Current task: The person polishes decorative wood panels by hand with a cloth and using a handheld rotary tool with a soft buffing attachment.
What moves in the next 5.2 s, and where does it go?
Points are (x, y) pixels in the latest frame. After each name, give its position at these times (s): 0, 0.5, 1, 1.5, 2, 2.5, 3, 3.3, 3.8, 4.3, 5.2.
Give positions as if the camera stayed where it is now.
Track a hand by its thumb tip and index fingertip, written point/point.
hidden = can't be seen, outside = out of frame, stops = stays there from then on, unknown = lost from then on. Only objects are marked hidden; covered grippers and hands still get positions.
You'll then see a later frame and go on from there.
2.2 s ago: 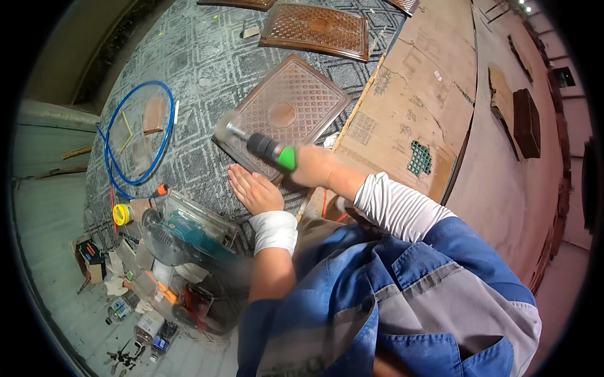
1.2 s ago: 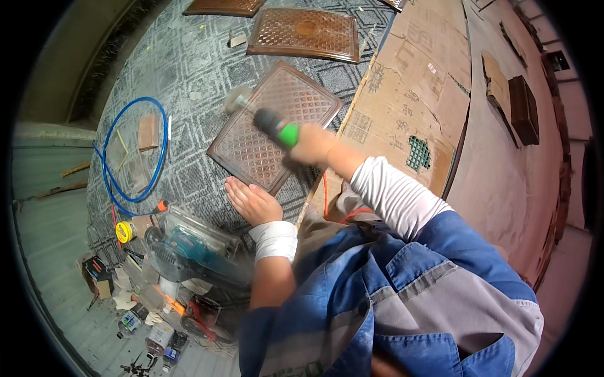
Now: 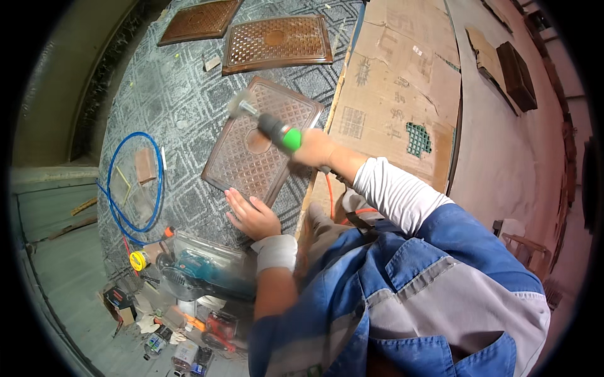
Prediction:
green cordless drill with buffing wheel: (285, 135) (284, 122) (270, 145) (291, 129) (303, 114) (282, 145) (274, 162) (269, 150) (256, 157) (272, 141) (286, 160)
left hand: (252, 198)/(232, 189) (273, 201)/(253, 185) (269, 197)/(249, 181) (270, 197)/(249, 180) (292, 202)/(251, 182) (263, 203)/(243, 195) (264, 202)/(247, 194) (264, 204)/(248, 202) (262, 203)/(247, 205) (262, 204)/(246, 209) (261, 204)/(245, 209)
right hand: (299, 152)/(305, 148) (291, 146)/(295, 144) (288, 162)/(292, 158) (298, 153)/(301, 151) (308, 142)/(316, 136) (301, 164)/(302, 147) (297, 159)/(294, 150) (296, 150)/(291, 144) (279, 152)/(274, 143) (295, 147)/(290, 134) (308, 150)/(301, 141)

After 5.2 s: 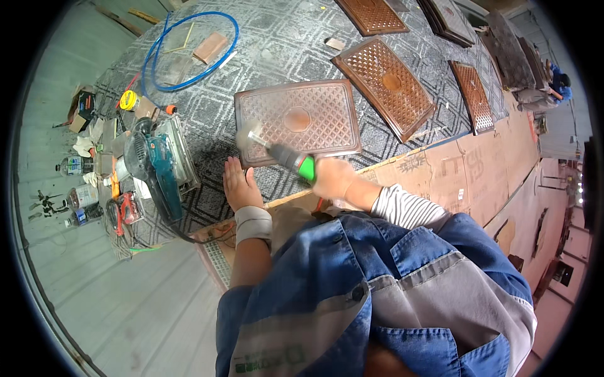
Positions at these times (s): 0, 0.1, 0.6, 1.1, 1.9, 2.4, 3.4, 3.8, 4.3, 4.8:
green cordless drill with buffing wheel: (299, 163) (320, 135) (319, 144) (322, 136) (302, 162) (299, 171) (309, 168) (321, 157) (325, 174) (309, 235)
left hand: (249, 167)/(235, 157) (249, 168)/(235, 157) (247, 169)/(234, 157) (246, 169)/(233, 157) (248, 168)/(238, 157) (248, 168)/(237, 156) (248, 167)/(237, 156) (249, 168)/(238, 156) (265, 180)/(257, 172) (265, 149)/(240, 127)
right hand: (320, 175)/(323, 163) (330, 160)/(335, 152) (333, 166)/(335, 159) (329, 159)/(335, 153) (317, 183)/(321, 170) (317, 186)/(321, 172) (322, 188)/(329, 173) (324, 179)/(336, 167) (325, 204)/(326, 188) (296, 258)/(306, 253)

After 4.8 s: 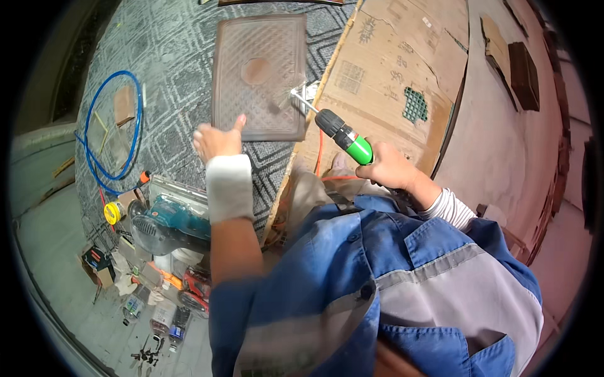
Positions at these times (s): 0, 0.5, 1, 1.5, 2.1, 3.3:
green cordless drill with buffing wheel: (350, 142) (349, 169) (359, 162) (348, 170) (366, 155) (381, 128)
dusty carved wooden lattice panel: (258, 73) (265, 79) (272, 77) (270, 78) (269, 78) (260, 77)
left hand: (243, 119)/(207, 128) (261, 120)/(249, 148) (260, 117)/(251, 148) (258, 117)/(248, 147) (258, 118)/(248, 147) (249, 120)/(237, 143)
right hand: (360, 171)/(364, 159) (358, 194)/(363, 176) (361, 188)/(366, 178) (357, 194)/(358, 186) (370, 180)/(374, 168) (384, 160)/(387, 144)

